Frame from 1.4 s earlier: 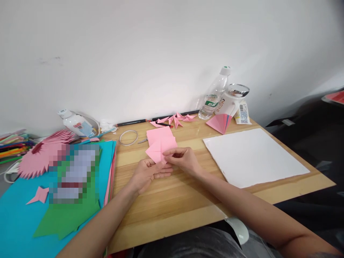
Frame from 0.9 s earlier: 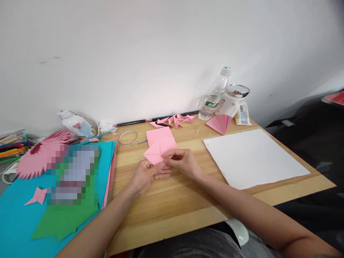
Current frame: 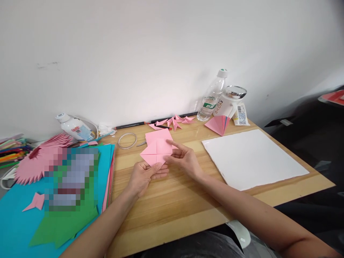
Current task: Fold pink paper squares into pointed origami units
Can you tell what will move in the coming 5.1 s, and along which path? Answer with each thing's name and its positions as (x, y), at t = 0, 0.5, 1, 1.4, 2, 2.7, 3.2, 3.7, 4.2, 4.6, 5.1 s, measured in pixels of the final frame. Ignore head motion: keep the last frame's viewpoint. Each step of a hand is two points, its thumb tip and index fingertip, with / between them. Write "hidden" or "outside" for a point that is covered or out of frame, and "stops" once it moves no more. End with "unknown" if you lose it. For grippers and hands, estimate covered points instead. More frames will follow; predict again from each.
partly folded pink paper square: (156, 153) (160, 153) (155, 151) (161, 154) (163, 153) (164, 154) (161, 157) (156, 162) (157, 160) stops
left hand: (164, 164)/(165, 163) (165, 166)/(165, 167) (161, 163)/(161, 164) (165, 167)/(164, 166) (161, 162)/(161, 159) (157, 157)/(159, 158) (152, 154)/(149, 145) (151, 155)/(152, 147) (151, 156)/(151, 148) (153, 157)/(152, 148) (156, 160)/(155, 148)
right hand: (165, 158)/(166, 141) (163, 167)/(165, 147) (179, 144)/(181, 131) (164, 163)/(165, 154) (164, 162)/(164, 160) (171, 148)/(175, 144) (167, 155)/(167, 154) (165, 163)/(160, 159) (163, 169)/(159, 160) (163, 171)/(163, 163) (162, 168)/(165, 161)

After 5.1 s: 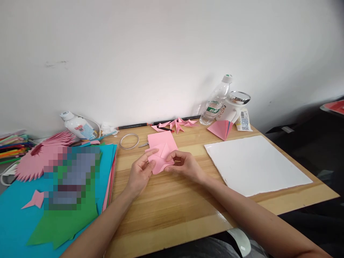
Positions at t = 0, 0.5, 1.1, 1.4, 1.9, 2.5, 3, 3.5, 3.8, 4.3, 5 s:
partly folded pink paper square: (161, 160) (162, 158) (162, 157) (162, 157) (161, 158) (162, 164) (171, 172) (173, 172) (172, 171) stops
left hand: (159, 162)/(158, 150) (161, 163)/(162, 156) (162, 164)/(160, 156) (163, 165)/(160, 156) (163, 165)/(160, 156) (155, 159)/(155, 156) (168, 177)/(173, 166) (168, 177)/(172, 170) (167, 181)/(171, 180) (165, 179)/(170, 179) (167, 180)/(172, 176)
right hand: (166, 170)/(168, 163) (166, 169)/(172, 160) (165, 166)/(169, 155) (165, 165)/(167, 160) (165, 166)/(168, 159) (172, 164)/(168, 163) (179, 167)/(174, 167) (187, 198)/(175, 179) (184, 198)/(173, 177) stops

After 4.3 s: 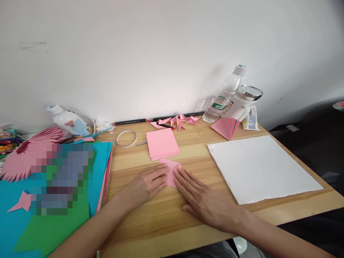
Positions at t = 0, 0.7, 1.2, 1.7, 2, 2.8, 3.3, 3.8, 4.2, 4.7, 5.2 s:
left hand: (164, 183)/(169, 182) (167, 184)/(171, 179) (167, 184)/(171, 179) (166, 184)/(171, 178) (165, 184)/(171, 177) (164, 185)/(171, 178) (164, 184)/(172, 178) (165, 183)/(174, 178) (164, 183)/(176, 176) (164, 183)/(172, 176) (162, 184)/(172, 178)
right hand: (185, 203)/(172, 181) (185, 204)/(173, 181) (186, 206)/(173, 182) (186, 206)/(173, 181) (186, 206)/(173, 184) (191, 210)/(176, 186) (193, 209)/(176, 186) (193, 209)/(175, 186) (194, 209)/(177, 184) (188, 202)/(176, 183) (188, 199)/(179, 185)

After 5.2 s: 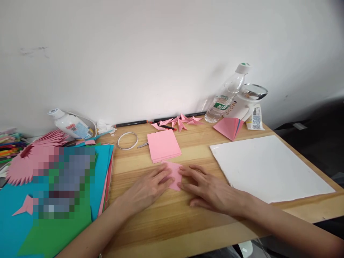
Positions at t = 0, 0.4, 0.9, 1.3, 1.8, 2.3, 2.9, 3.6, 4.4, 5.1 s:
partly folded pink paper square: (173, 175) (173, 175) (173, 175) (173, 175) (173, 175) (173, 175) (173, 176) (170, 177) (171, 183) (171, 186)
left hand: (164, 187)/(174, 180) (164, 185)/(173, 180) (162, 185)/(172, 181) (163, 186)/(173, 182) (163, 186)/(173, 182) (164, 187)/(175, 182) (165, 186)/(176, 180) (163, 184)/(167, 181) (159, 198)/(162, 202) (164, 195)/(164, 198)
right hand: (190, 203)/(181, 188) (189, 166)/(185, 168) (182, 165)/(181, 166) (184, 162)/(183, 165) (183, 162)/(183, 165) (181, 178)/(181, 165) (183, 187)/(183, 180) (179, 181)/(170, 175) (185, 198)/(173, 193) (183, 204)/(173, 196)

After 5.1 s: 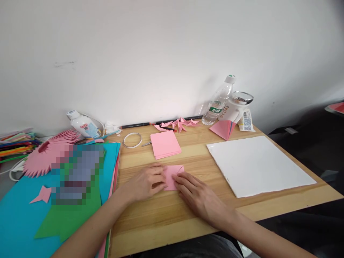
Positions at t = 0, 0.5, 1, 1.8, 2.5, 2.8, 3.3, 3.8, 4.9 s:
partly folded pink paper square: (173, 177) (181, 174) (185, 181) (165, 174) (175, 182) (169, 168) (173, 173) (173, 171) (169, 168)
left hand: (166, 184)/(166, 188) (175, 199)/(174, 202) (177, 199)/(180, 199) (159, 169)/(166, 166) (166, 169)/(167, 176) (163, 166)/(161, 170) (167, 181)/(169, 183) (169, 182)/(172, 168) (165, 174)/(162, 163)
right hand: (183, 192)/(175, 187) (183, 190)/(176, 189) (186, 170)/(182, 167) (165, 167)/(163, 170) (166, 165)/(168, 172) (172, 188)/(171, 179) (183, 189)/(176, 188) (180, 181)/(176, 177) (175, 173)/(177, 175)

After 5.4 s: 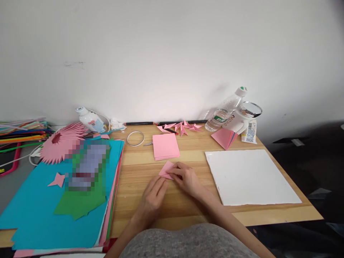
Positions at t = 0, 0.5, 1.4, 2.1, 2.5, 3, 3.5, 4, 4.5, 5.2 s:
left hand: (163, 190)/(171, 182) (167, 195)/(172, 183) (167, 191)/(171, 179) (166, 191)/(171, 180) (167, 189)/(171, 178) (169, 187)/(171, 176) (169, 190)/(169, 177) (173, 189)/(172, 170) (180, 195)/(171, 175) (184, 215)/(177, 177)
right hand: (172, 174)/(166, 174) (172, 173)/(166, 173) (177, 171)/(169, 167) (177, 169)/(169, 166) (177, 169)/(169, 167) (177, 169)/(169, 168) (177, 168)/(169, 167) (178, 169)/(169, 166) stops

